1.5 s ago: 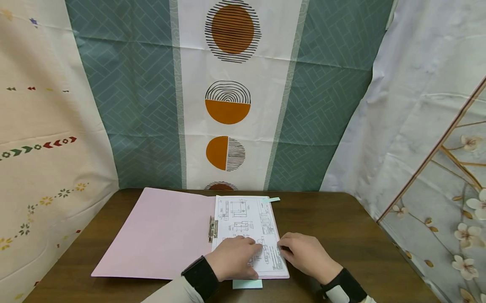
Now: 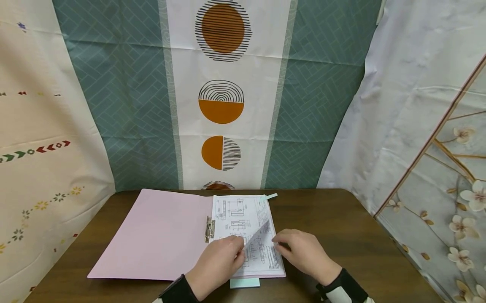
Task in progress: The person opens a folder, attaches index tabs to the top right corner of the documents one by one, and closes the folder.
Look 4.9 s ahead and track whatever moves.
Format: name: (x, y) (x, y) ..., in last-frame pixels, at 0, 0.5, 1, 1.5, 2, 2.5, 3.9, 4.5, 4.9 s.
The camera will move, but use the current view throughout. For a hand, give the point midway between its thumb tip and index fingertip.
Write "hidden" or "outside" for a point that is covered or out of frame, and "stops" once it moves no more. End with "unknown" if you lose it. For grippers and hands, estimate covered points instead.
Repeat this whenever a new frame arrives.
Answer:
white technical drawing sheet: (243, 227) (238, 221) (221, 212) (208, 214) (201, 221) (198, 223) (181, 230) stops
left hand: (239, 255) (225, 247) (202, 242) (189, 250) (190, 256) (197, 253) (223, 247) (230, 248) (244, 280)
right hand: (273, 248) (269, 263) stops

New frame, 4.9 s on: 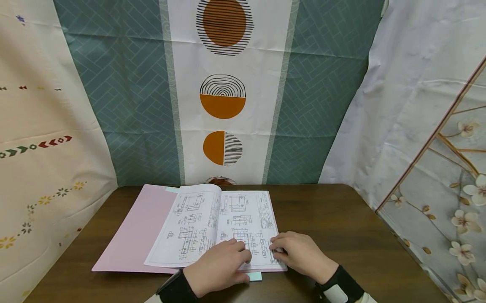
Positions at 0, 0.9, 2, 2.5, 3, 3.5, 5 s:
light blue sticky tab pad: (254, 276) (250, 279) (254, 263) (251, 241) (246, 229) (246, 232) (251, 239)
left hand: (246, 274) (240, 285) (248, 265) (243, 245) (240, 233) (242, 237) (243, 240)

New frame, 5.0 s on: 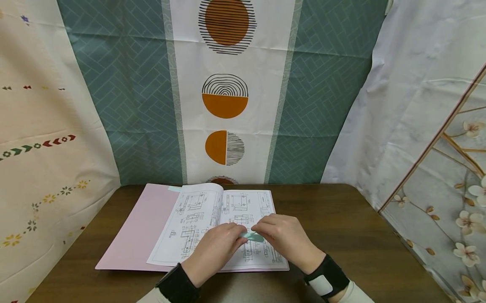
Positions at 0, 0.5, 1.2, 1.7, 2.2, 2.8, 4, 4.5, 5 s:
light blue sticky tab pad: (253, 238) (253, 238) (253, 243) (251, 246) (249, 254) (250, 276) stops
light blue index tab: (250, 234) (250, 233) (250, 236) (250, 236) (254, 231) (254, 229) (256, 226) (258, 224) (268, 209)
left hand: (245, 240) (245, 240) (245, 247) (245, 250) (242, 258) (242, 279) (239, 246) (232, 244) (233, 244)
right hand: (253, 234) (254, 234) (254, 234) (253, 234) (259, 229) (259, 229) (262, 226) (264, 225) (273, 210)

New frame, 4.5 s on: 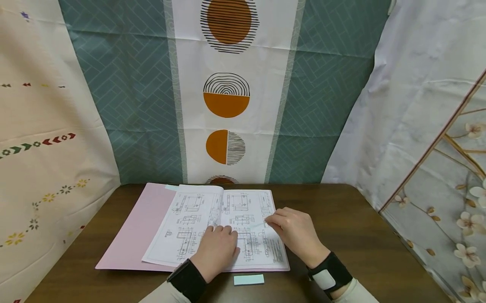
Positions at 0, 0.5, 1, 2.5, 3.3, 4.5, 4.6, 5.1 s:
light blue index tab: (260, 224) (269, 208) (268, 197) (269, 193) stops
left hand: (233, 244) (234, 244) (233, 245) (235, 245) (235, 245) (268, 205) stops
right hand: (266, 225) (274, 210) (273, 198) (273, 191) (273, 194) stops

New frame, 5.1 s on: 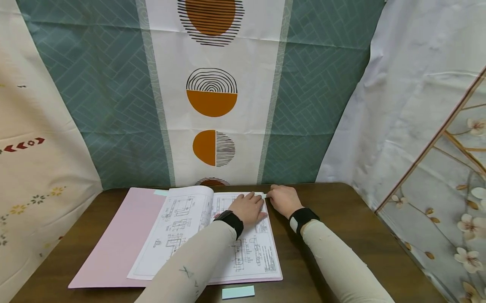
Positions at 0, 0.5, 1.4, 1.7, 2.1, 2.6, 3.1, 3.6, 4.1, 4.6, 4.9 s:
white technical drawing sheet: (248, 238) (248, 238) (248, 238) (248, 238) (248, 238) (248, 238) (230, 239) (232, 239) stops
left hand: (263, 208) (258, 204) (257, 204) (255, 204) (250, 234) (246, 270) (245, 276) (241, 272) stops
right hand: (267, 198) (267, 198) (267, 198) (267, 197) (268, 198) (270, 204) (268, 231) (275, 246) (275, 255) (273, 256) (273, 260)

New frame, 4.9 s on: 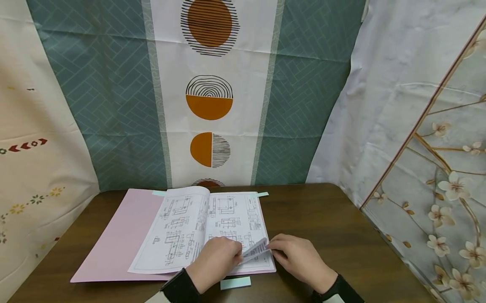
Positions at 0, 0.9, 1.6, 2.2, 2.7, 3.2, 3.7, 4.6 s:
white technical drawing sheet: (235, 227) (224, 219) (192, 221) (181, 225) (179, 225) (175, 228) stops
left hand: (238, 262) (214, 246) (175, 252) (167, 251) (180, 247) (188, 245) (219, 248) (216, 249)

